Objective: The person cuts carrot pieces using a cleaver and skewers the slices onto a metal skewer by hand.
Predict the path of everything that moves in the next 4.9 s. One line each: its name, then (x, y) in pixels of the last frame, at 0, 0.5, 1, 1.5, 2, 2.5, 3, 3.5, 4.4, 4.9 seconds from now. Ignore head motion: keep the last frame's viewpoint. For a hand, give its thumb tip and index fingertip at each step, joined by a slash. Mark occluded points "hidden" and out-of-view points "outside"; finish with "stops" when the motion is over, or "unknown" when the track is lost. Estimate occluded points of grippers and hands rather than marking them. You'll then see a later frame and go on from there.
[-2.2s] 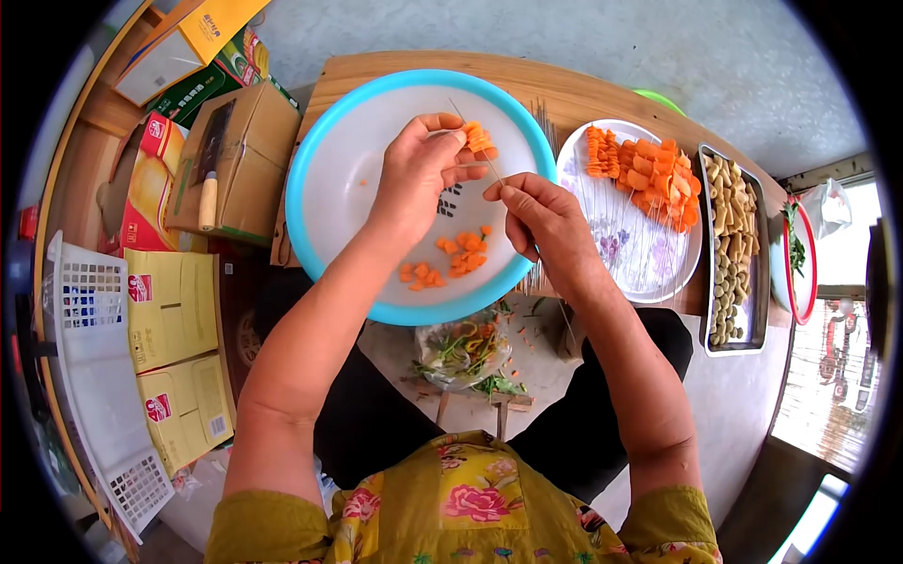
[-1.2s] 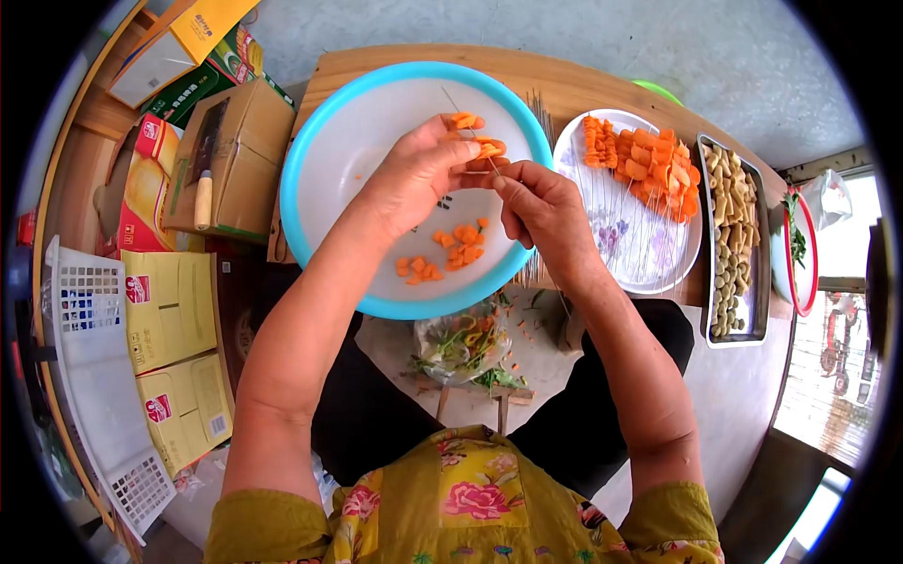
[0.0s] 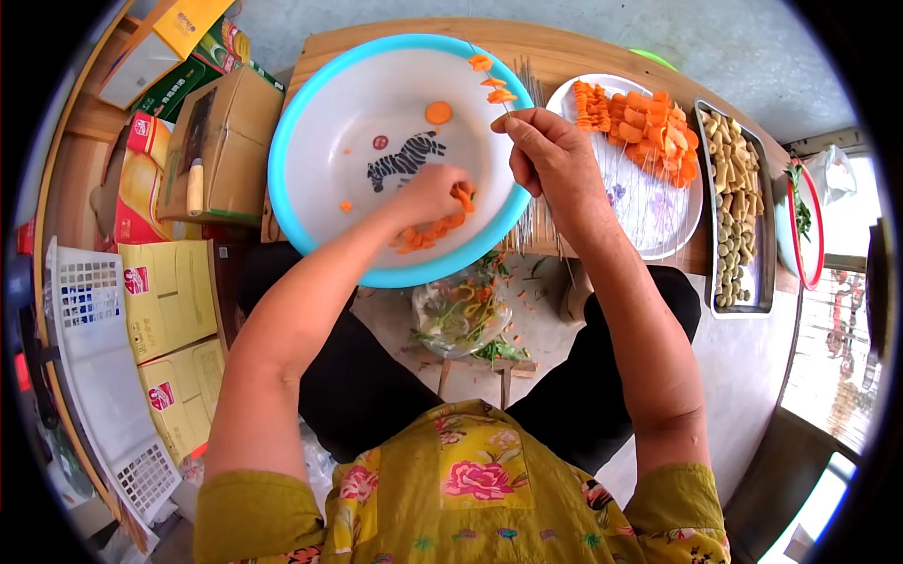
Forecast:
metal skewer with carrot slices: (504, 102) (509, 102) (500, 108) (478, 127) (471, 134) (474, 135) (485, 127) (478, 127) (471, 135) (473, 137)
handful of small carrot pieces: (459, 193) (449, 145) (437, 123) (410, 107) (403, 103) (403, 97) (434, 119) (408, 117) (404, 103) (403, 102)
left hand: (452, 203)/(460, 198) (461, 121)/(475, 123) (436, 90)/(462, 92) (417, 80)/(423, 78) (413, 77)/(411, 76) (420, 80)/(417, 77) (447, 96)/(455, 93) (419, 85)/(423, 80) (415, 84)/(413, 79) (417, 82)/(416, 78)
right hand: (512, 123)/(496, 135) (519, 126)/(503, 136) (511, 127)/(496, 140) (492, 145)/(480, 159) (483, 155)/(471, 169) (489, 154)/(475, 169) (497, 146)/(483, 158) (494, 144)/(479, 157) (485, 153)/(472, 169) (486, 154)/(472, 167)

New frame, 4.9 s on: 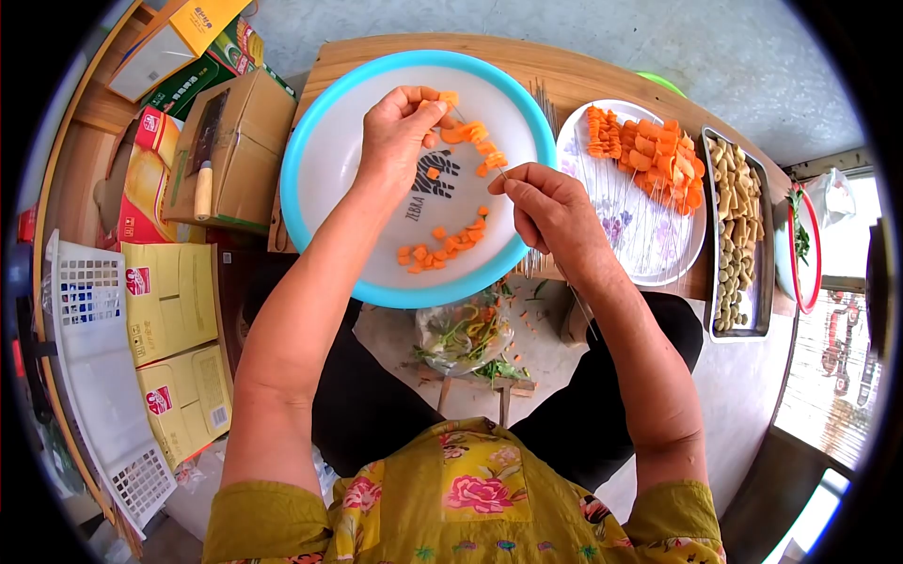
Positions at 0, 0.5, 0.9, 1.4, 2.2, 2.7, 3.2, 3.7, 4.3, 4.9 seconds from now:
metal skewer with carrot slices: (498, 165) (504, 165) (506, 157) (508, 150) (493, 166) (500, 163) (497, 161) (490, 167) (492, 166) (509, 150)
handful of small carrot pieces: (430, 124) (432, 109) (457, 124) (432, 145) (429, 124) (453, 122) (431, 122) (434, 116) (437, 114) (429, 149)
left hand: (443, 103)/(441, 99) (452, 106)/(449, 100) (467, 123)/(476, 119) (442, 114)/(452, 108) (438, 109)/(436, 105) (457, 120)/(459, 116) (433, 107)/(439, 99) (436, 108)/(436, 103) (443, 110)/(443, 107) (434, 124)/(447, 125)
right hand: (510, 184)/(495, 195) (514, 191)/(500, 201) (520, 176)/(504, 187) (524, 171)/(507, 183) (509, 185)/(492, 200) (511, 178)/(494, 190) (511, 182)/(495, 194) (503, 187)/(487, 199) (506, 186)/(491, 200) (523, 169)/(504, 180)

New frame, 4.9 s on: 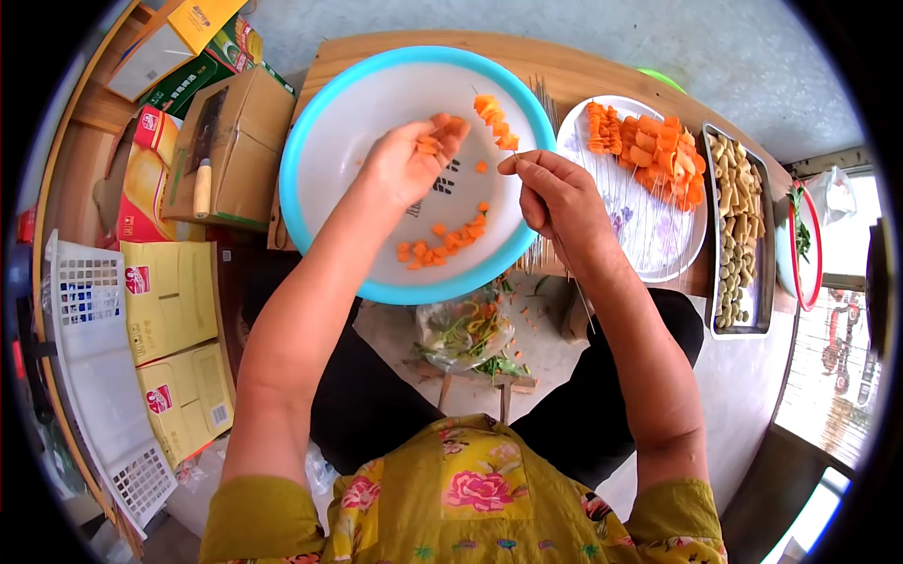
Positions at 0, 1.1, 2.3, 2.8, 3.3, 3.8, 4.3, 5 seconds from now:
metal skewer with carrot slices: (509, 145) (491, 161) (511, 143) (507, 147) (491, 161) (487, 164) (493, 159) (491, 153)
handful of small carrot pieces: (429, 145) (439, 107) (429, 151) (443, 175) (432, 115) (439, 110) (455, 114) hidden
left hand: (434, 119)/(447, 121) (441, 108)/(436, 103) (436, 131)/(439, 119) (442, 151)/(446, 146) (431, 115)/(433, 108) (433, 111)/(428, 109) (448, 114)/(451, 111) (460, 111)/(477, 112)
right hand: (524, 164)/(504, 175) (504, 182)/(488, 194) (526, 164)/(507, 175) (523, 166)/(503, 177) (506, 179)/(490, 192) (501, 185)/(486, 200) (506, 179)/(492, 192) (501, 178)/(492, 185)

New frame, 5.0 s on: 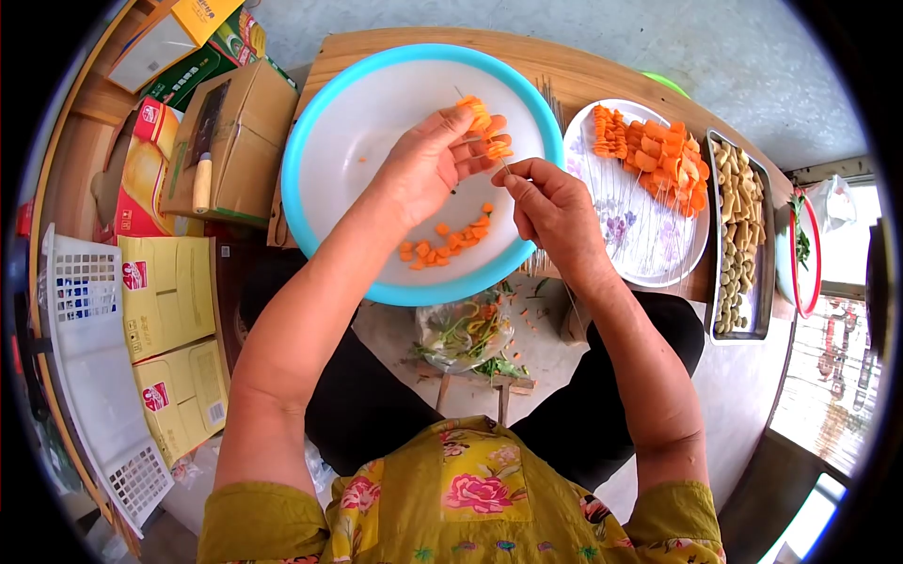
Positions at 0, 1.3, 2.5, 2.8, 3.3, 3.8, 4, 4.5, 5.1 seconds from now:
metal skewer with carrot slices: (501, 155) (500, 152) (546, 137) (549, 137) (545, 138) (548, 142) (541, 142) (531, 148) (510, 163)
handful of small carrot pieces: (430, 252) (430, 252) (430, 252) (457, 243) (477, 224) (478, 160) (474, 155) (452, 137) (437, 129)
left hand: (471, 111)/(487, 113) (479, 117)/(501, 119) (424, 218)/(427, 189) (447, 259)/(453, 227) (474, 231)/(486, 215) (480, 131)/(483, 153) (473, 119)/(486, 140) (462, 106)/(473, 112) (450, 98)/(447, 96)
right hand: (510, 180)/(500, 187) (509, 179)/(501, 183) (550, 162)/(536, 168) (555, 161)/(540, 168) (551, 163)/(535, 170) (554, 167)/(540, 172) (549, 167)/(534, 174) (539, 175)/(528, 183) (521, 189)/(511, 199)

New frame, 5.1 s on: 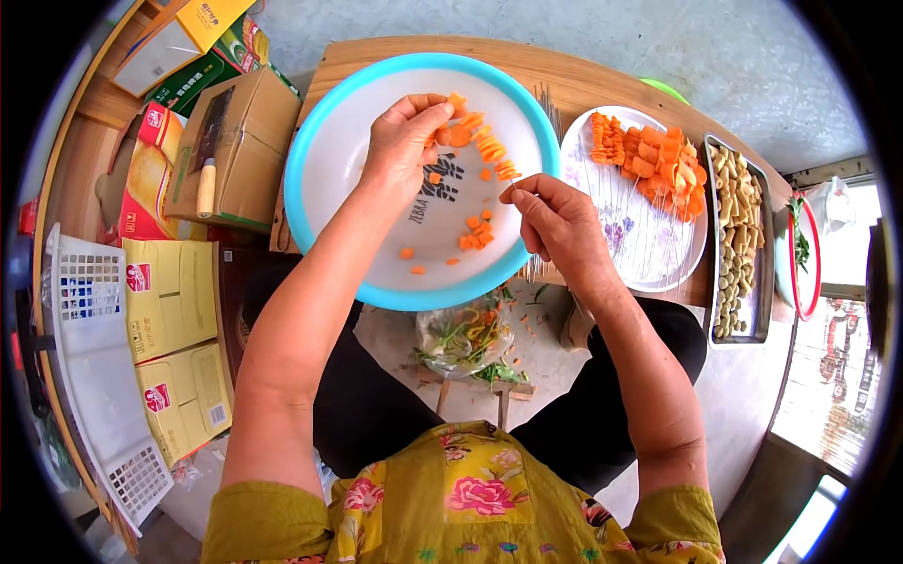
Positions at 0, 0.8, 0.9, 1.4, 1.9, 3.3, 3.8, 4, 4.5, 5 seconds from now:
handful of small carrot pieces: (436, 138) (457, 140) (452, 136) (446, 139) (437, 138) (432, 140) (431, 141) (429, 139) (423, 121) (427, 123)
left hand: (448, 107)/(446, 105) (466, 119)/(468, 116) (453, 114)/(464, 113) (451, 115)/(458, 111) (448, 107)/(449, 110) (446, 114)/(448, 109) (445, 113)/(445, 108) (446, 114)/(443, 108) (447, 109)/(446, 101) (446, 113)/(453, 105)

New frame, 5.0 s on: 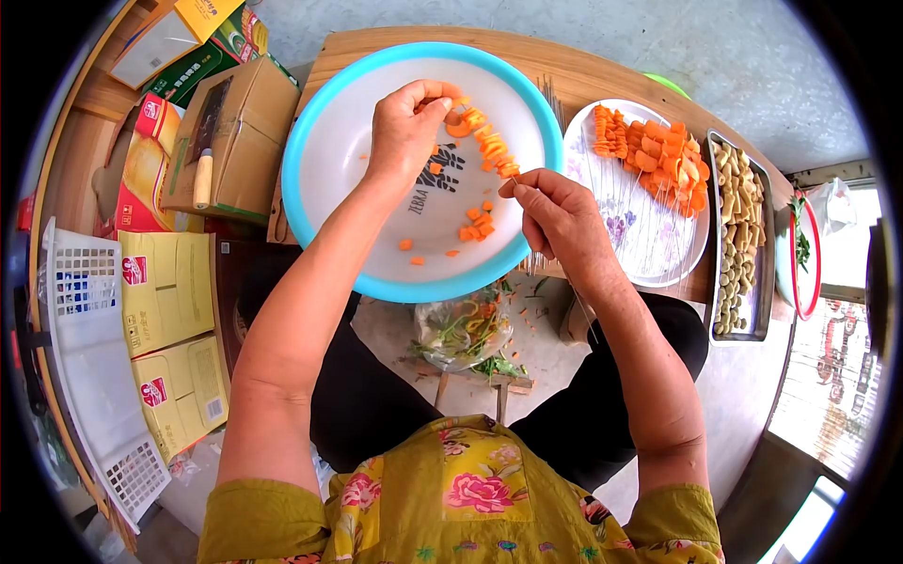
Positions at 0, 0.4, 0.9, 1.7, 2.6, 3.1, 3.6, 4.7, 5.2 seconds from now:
metal skewer with carrot slices: (506, 168) (506, 169) (506, 169) (516, 158) (505, 167) hidden hidden (500, 146) hidden
handful of small carrot pieces: (429, 111) (428, 114) (430, 115) (437, 141) (432, 132) (432, 129) (431, 119) (465, 161) (467, 166)
left hand: (448, 101)/(456, 94) (452, 108)/(456, 100) (456, 109)/(461, 102) (448, 120)/(463, 107) (445, 102)/(446, 101) (449, 107)/(450, 101) (454, 106)/(454, 99) (493, 124)/(499, 137) (496, 130)/(497, 141)

